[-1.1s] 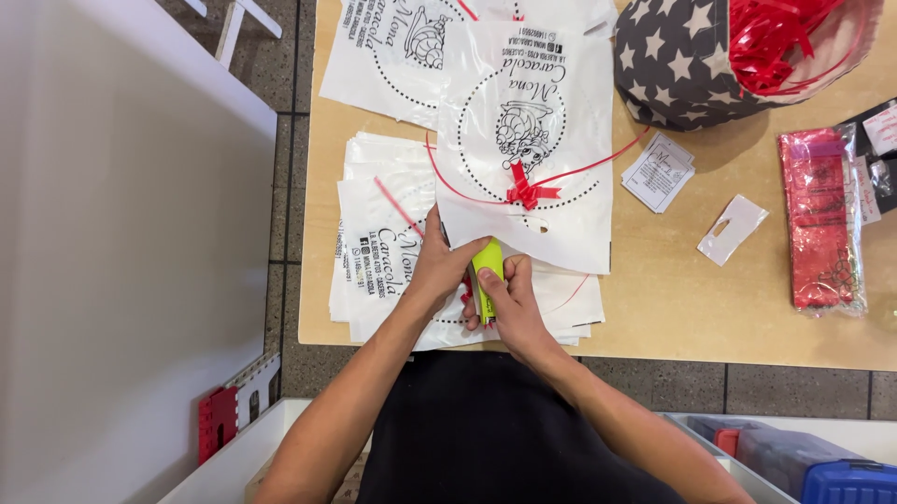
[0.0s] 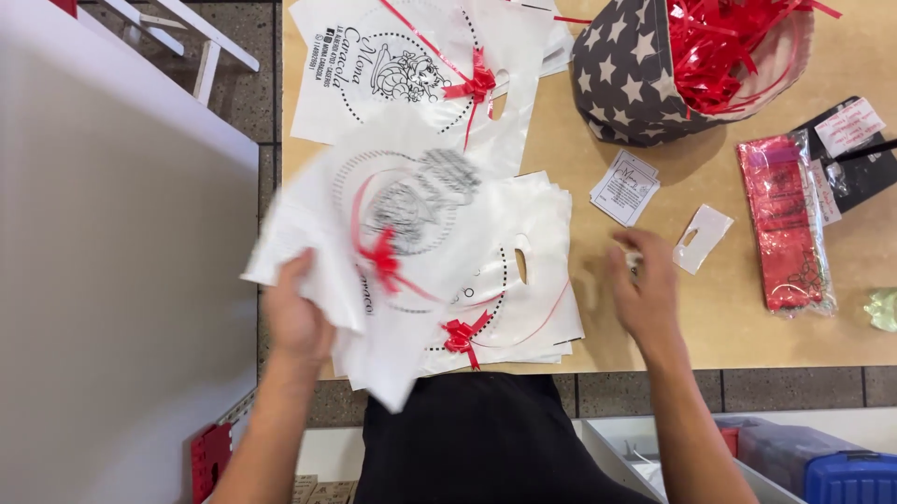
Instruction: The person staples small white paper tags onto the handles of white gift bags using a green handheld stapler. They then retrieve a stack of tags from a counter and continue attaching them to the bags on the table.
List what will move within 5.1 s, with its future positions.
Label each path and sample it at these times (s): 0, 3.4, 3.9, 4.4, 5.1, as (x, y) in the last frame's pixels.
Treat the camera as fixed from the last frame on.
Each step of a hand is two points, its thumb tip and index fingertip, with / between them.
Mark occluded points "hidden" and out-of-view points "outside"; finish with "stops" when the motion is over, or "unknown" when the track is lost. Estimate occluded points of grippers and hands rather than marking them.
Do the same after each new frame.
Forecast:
white gift bag with red bow: (376, 245) (436, 41) (424, 12) (408, 19) (392, 49)
white gift bag with red bow: (413, 73) hidden hidden hidden (432, 352)
left hand: (305, 245)/(311, 224) (527, 58)/(582, 6) (609, 98)/(631, 111) (481, 121)/(477, 100) (437, 206)/(447, 164)

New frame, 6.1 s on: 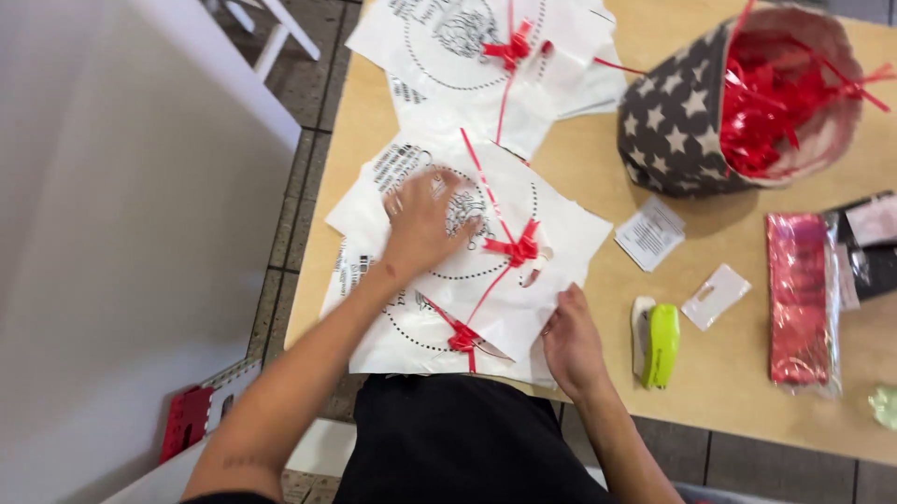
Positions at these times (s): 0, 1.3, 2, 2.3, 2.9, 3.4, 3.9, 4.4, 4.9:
white gift bag with red bow: (469, 231) (457, 206) (457, 208) (460, 205) (466, 199) (463, 193) (457, 188) (454, 179) (456, 178)
small white paper tag: (649, 234) (697, 230) (561, 324) (543, 297) hidden hidden hidden (445, 287) (448, 285)
left hand: (474, 222)/(461, 182) (499, 337)/(484, 314) (496, 295)/(496, 291) (499, 287)/(499, 283) (488, 287)/(483, 274) (476, 325)/(448, 301) (446, 310)/(423, 284) (418, 285)/(403, 257) (424, 289)/(404, 264)
right hand: (559, 295)/(555, 275) (702, 240)/(724, 237) (580, 332)/(569, 324) (544, 325)/(543, 300) (472, 333)/(468, 313) (467, 345)/(478, 296) (436, 363)/(453, 299) (465, 310)/(473, 270) (470, 323)/(476, 281)

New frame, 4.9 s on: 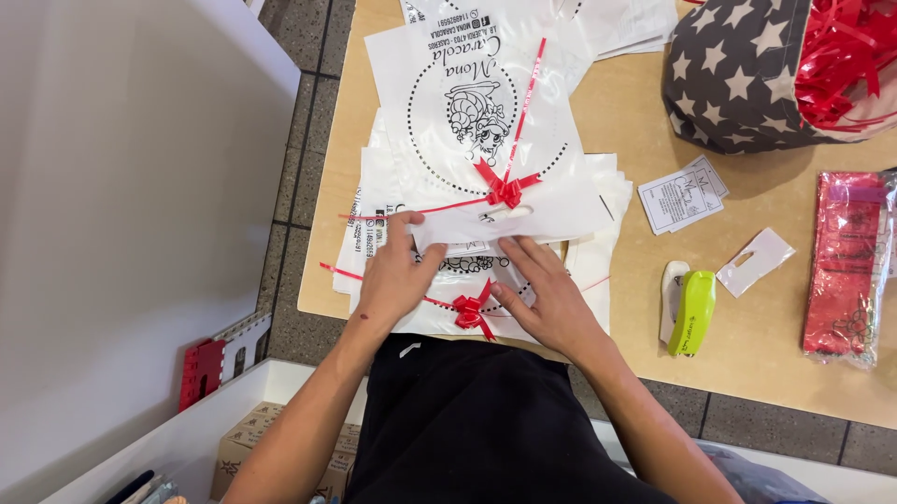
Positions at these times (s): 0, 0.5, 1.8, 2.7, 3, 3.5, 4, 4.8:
green handheld stapler: (691, 311) (691, 311) (619, 307) (524, 289) (516, 285) (508, 284) (505, 291) (575, 306)
white gift bag with red bow: (481, 126) (477, 126) (493, 130) (498, 141) (498, 141) (500, 146) (496, 147) (486, 141)
small white paper tag: (471, 246) hidden (491, 236) hidden hidden hidden hidden hidden
left hand: (443, 249)/(421, 222) (449, 257)/(429, 223) (480, 229)/(463, 234) (473, 253)/(469, 243) (483, 260)/(475, 242) (473, 264)/(475, 239) (497, 247)/(452, 211) (448, 232)/(452, 212)
right hand: (492, 287)/(499, 242) (475, 287)/(472, 252) (641, 284)/(603, 280) (527, 256)/(516, 264) (519, 254)/(512, 262) (513, 254)/(512, 260) (499, 260)/(510, 271) (575, 299)/(578, 293)

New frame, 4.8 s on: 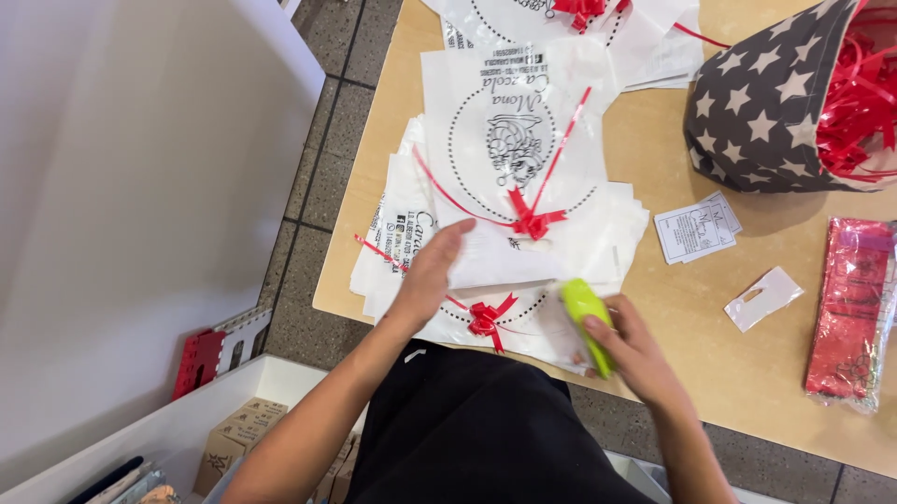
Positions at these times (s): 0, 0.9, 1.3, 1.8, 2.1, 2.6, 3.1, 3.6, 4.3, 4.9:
green handheld stapler: (586, 325) (669, 334) stops
white gift bag with red bow: (516, 157) (465, 190) (520, 21) (560, 9) (549, 5) outside outside (567, 21) stops
white printed gift bag: (491, 294) (491, 294) (491, 294) (491, 294) (491, 294) (491, 294) (491, 294) (491, 294) (486, 232) (492, 215)
stack of white gift bags: (493, 266) (493, 266) (493, 266) (493, 266) (493, 266) (493, 266) (493, 266) (493, 266) (489, 236) (488, 216)
red ribbon bow: (485, 318) (485, 318) (485, 318) (485, 318) (485, 318) (485, 318) (485, 318) (485, 318) (485, 318) (480, 262)
left hand: (469, 241)/(473, 223) (531, 288)/(546, 267) (505, 294)/(509, 277) (502, 293)/(504, 281) (502, 292)/(503, 283) (502, 292)/(503, 282) (502, 291)/(504, 281) (496, 281)/(501, 273) (413, 286)/(439, 265) (474, 280)/(488, 243)
right hand: (587, 318)/(588, 312) (585, 205)/(557, 179) outside (668, 47)/(660, 39) (655, 35)/(650, 34) (633, 30)/(644, 43) outside (607, 211)/(607, 185) (520, 354)/(564, 324) (527, 325)/(560, 305)

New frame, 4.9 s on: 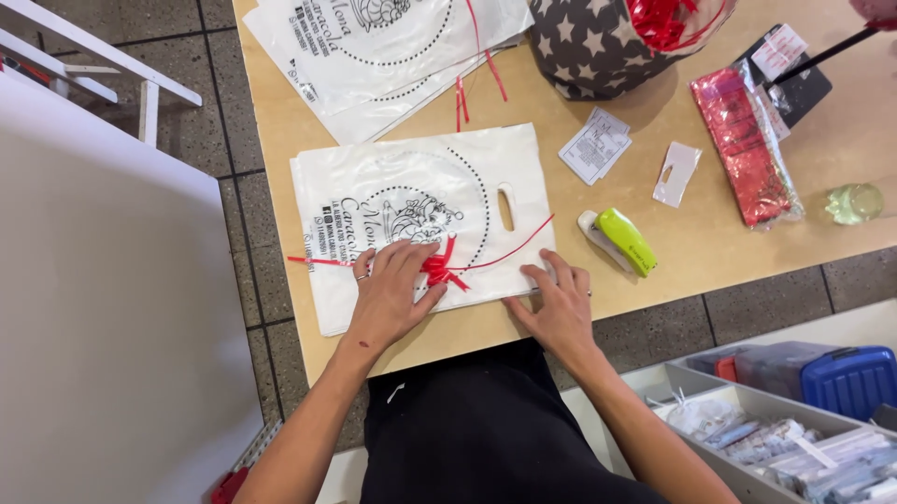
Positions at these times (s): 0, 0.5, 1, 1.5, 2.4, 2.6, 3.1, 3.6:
green handheld stapler: (622, 241) (622, 241) (622, 241) (612, 240) (603, 244) stops
white printed gift bag: (425, 224) (437, 216) (446, 215) (421, 223) (442, 201) stops
stack of white gift bags: (423, 227) (434, 220) (475, 206) (510, 213) stops
red ribbon bow: (439, 269) (531, 230) (772, 197) (735, 181) stops
small white paper tag: (593, 147) (593, 147) (593, 147) (593, 147) (593, 147) (594, 147) (593, 164) (631, 211)
left hand: (442, 287)/(437, 249) (528, 254)/(521, 219) (573, 248)/(564, 219) (508, 273)/(506, 260) (526, 285)/(522, 283) (514, 279)/(508, 277) (502, 280)/(493, 268) (512, 280)/(508, 278)
right hand: (509, 300)/(525, 268) (554, 296)/(570, 242) (742, 224)/(768, 200) (608, 257)/(615, 225) (656, 197)/(660, 207) (598, 161)/(613, 142) (607, 163)/(618, 157) (649, 196)/(660, 193)

